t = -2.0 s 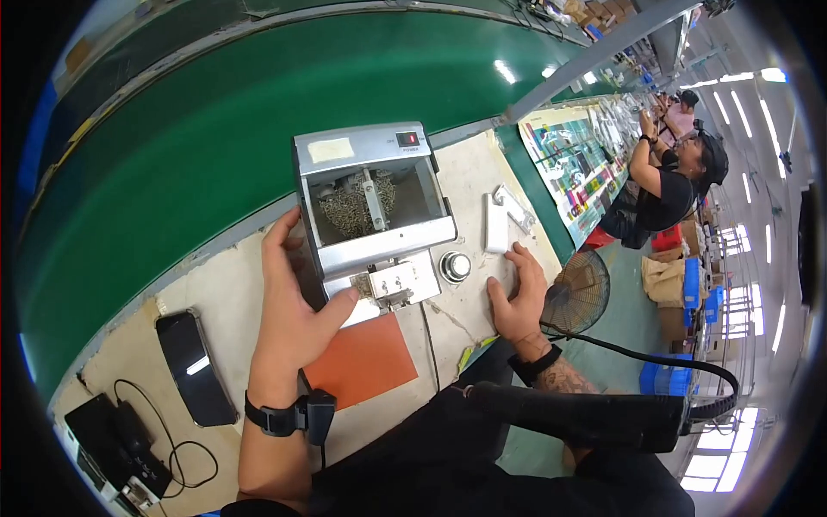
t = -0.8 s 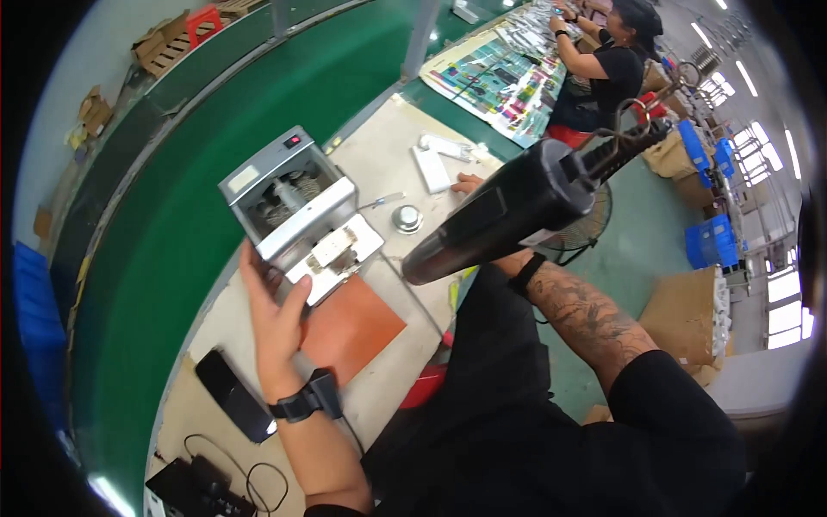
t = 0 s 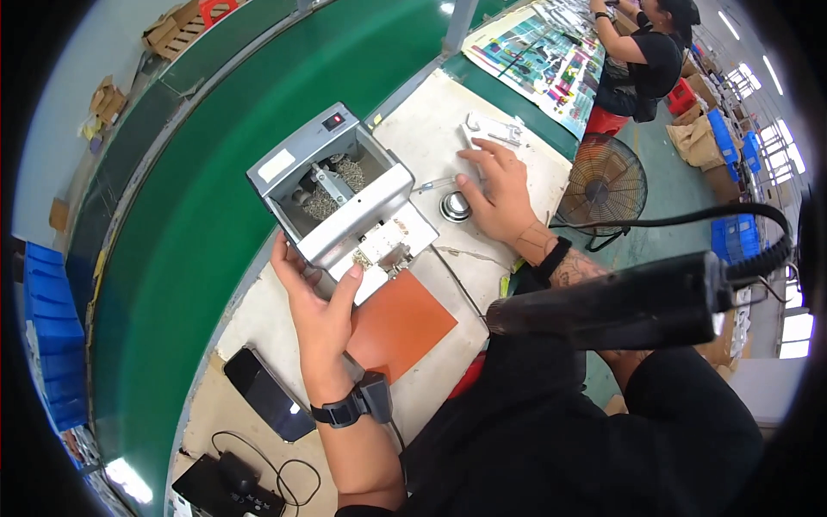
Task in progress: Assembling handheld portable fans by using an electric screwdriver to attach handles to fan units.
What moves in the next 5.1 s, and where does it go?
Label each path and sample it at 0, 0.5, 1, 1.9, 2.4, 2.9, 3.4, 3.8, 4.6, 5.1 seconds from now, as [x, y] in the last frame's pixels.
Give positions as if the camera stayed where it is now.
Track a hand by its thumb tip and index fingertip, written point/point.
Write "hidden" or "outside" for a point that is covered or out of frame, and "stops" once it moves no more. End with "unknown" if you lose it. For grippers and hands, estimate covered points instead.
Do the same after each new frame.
flat white handle cover: [470, 146] [462, 149] [467, 129] [471, 132] [474, 135] [465, 134] [470, 136] [469, 136] [465, 137] [474, 143]
left hand: [359, 269]/[290, 237] [361, 268]/[291, 239] [376, 277]/[288, 238] [357, 278]/[285, 243] [298, 271]/[289, 250] [303, 269]/[304, 263] [305, 268]/[309, 263] [306, 269]/[310, 263] [307, 260]/[303, 240] [297, 268]/[301, 258]
right hand: [466, 186]/[468, 161] [454, 194]/[460, 161] [452, 188]/[461, 159] [447, 195]/[466, 155] [461, 196]/[479, 160] [456, 194]/[471, 155] [460, 195]/[473, 161] [462, 196]/[475, 161] [466, 191]/[476, 160] [540, 148]/[546, 135]

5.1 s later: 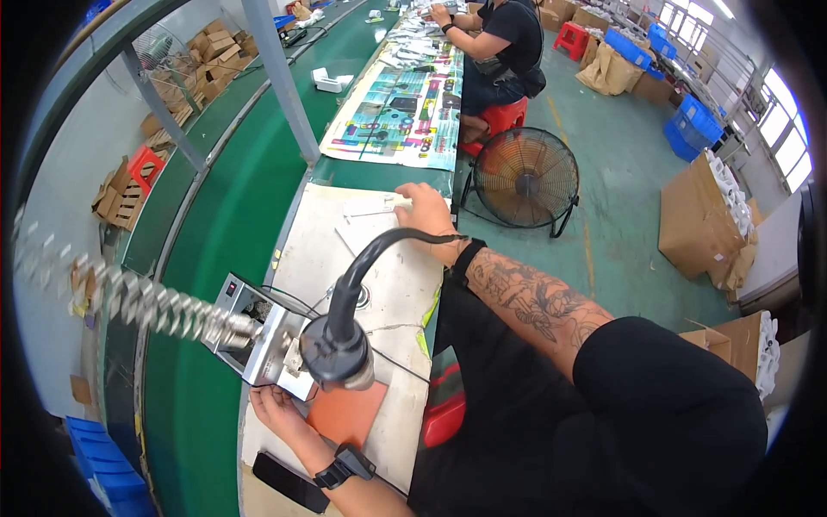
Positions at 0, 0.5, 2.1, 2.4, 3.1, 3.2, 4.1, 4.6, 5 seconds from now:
flat white handle cover: [346, 242] hidden [351, 232] [379, 94] hidden hidden hidden hidden hidden
white plastic handle shell: [371, 209] [371, 209] [336, 216] [373, 85] hidden hidden hidden hidden hidden
right hand: [401, 213]/[402, 199] [402, 214]/[409, 191] [354, 220]/[354, 213] [396, 86]/[398, 96] [403, 222]/[407, 211] [409, 218]/[413, 204] [385, 212]/[396, 213] [393, 211]/[390, 203] [390, 214]/[392, 206]

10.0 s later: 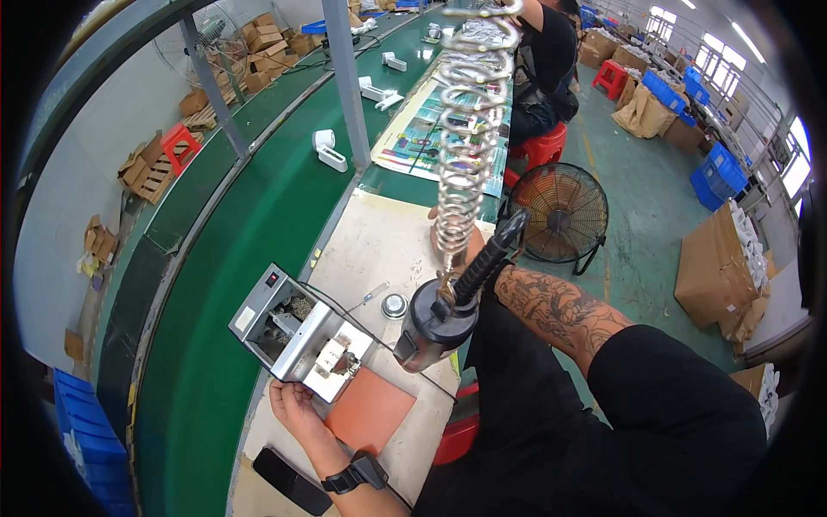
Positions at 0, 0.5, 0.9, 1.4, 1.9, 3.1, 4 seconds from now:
right hand: [438, 233]/[439, 234] [440, 229]/[439, 218] [438, 231]/[439, 221] [442, 232]/[441, 224] [442, 229]/[437, 216] [447, 223]/[483, 176] [435, 233]/[442, 222]

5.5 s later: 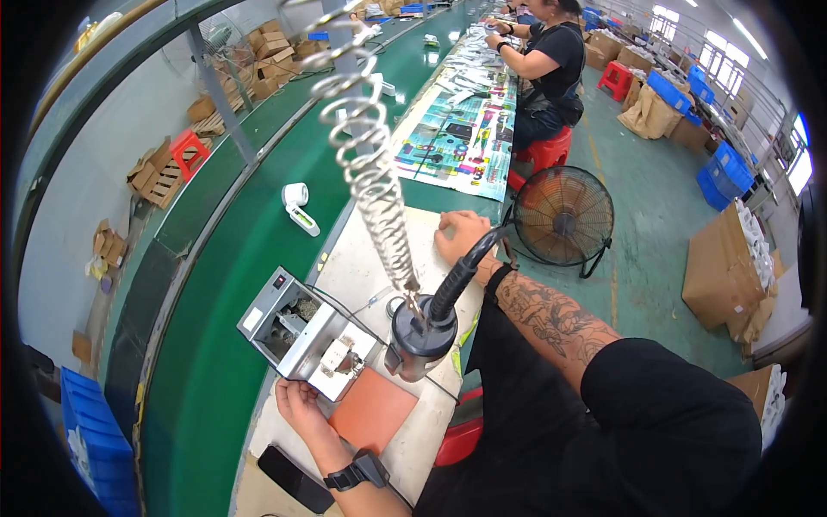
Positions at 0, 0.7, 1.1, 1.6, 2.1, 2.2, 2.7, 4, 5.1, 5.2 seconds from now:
black electric screwdriver: [420, 337] [420, 337] [420, 337] [420, 337] [420, 337] [420, 337] [420, 337] [457, 332] [314, 334] [325, 331]
white handheld fan: [298, 207] [298, 207] [298, 207] [298, 207] [298, 207] [298, 207] [272, 245] [406, 423] [369, 390] [369, 389]
left hand: [294, 381]/[298, 378] [290, 373]/[293, 370] [310, 389]/[312, 387] [292, 380]/[294, 376] [247, 376]/[253, 374] [217, 350]/[223, 347] [273, 252]/[275, 240] [393, 434]/[385, 428] [383, 410]/[378, 393] [383, 410]/[379, 393]
right hand: [444, 238]/[447, 233] [444, 225]/[448, 218] [443, 250]/[444, 244] [439, 232]/[443, 227] [430, 246]/[436, 229] [431, 245]/[436, 228] [426, 244]/[430, 226] [439, 410]/[388, 325] [330, 363]/[295, 326] [337, 362]/[302, 327]

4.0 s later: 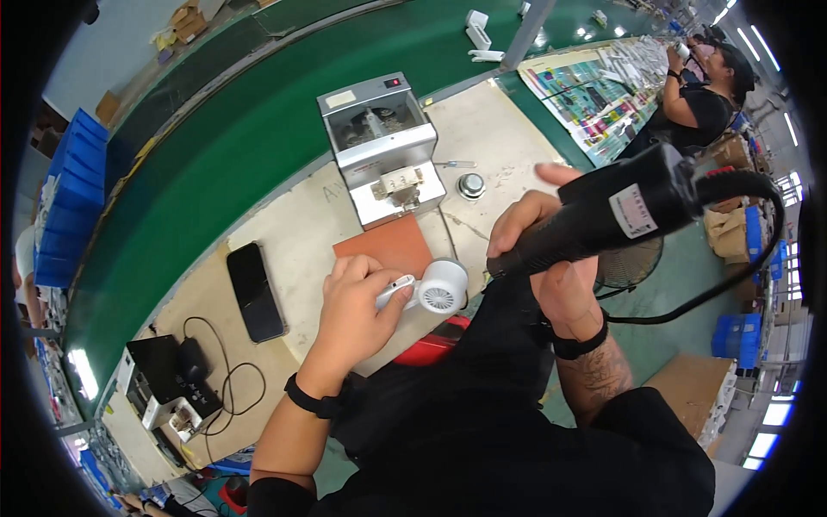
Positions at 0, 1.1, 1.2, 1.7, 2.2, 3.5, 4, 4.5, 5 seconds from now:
black electric screwdriver: [601, 211] [442, 127] [453, 133] [470, 150] [460, 164] [503, 183] [500, 180] [485, 189] [479, 190]
white handheld fan: [428, 288] [401, 231] [402, 230] [407, 233] [405, 233] stops
left hand: [407, 292]/[403, 280] [412, 262]/[423, 241] [412, 261]/[423, 241] [413, 262]/[424, 241] [411, 262]/[423, 240] [413, 263]/[424, 237] [413, 264]/[424, 236] [413, 263]/[418, 240] [413, 264]/[417, 245]
right hand: [550, 271]/[532, 163] [467, 151]/[412, 113] [469, 157]/[416, 119] [499, 172]/[434, 131] [474, 190]/[424, 155] [534, 214]/[455, 159] [528, 211]/[454, 159] [503, 222]/[441, 173] [496, 221]/[433, 179]

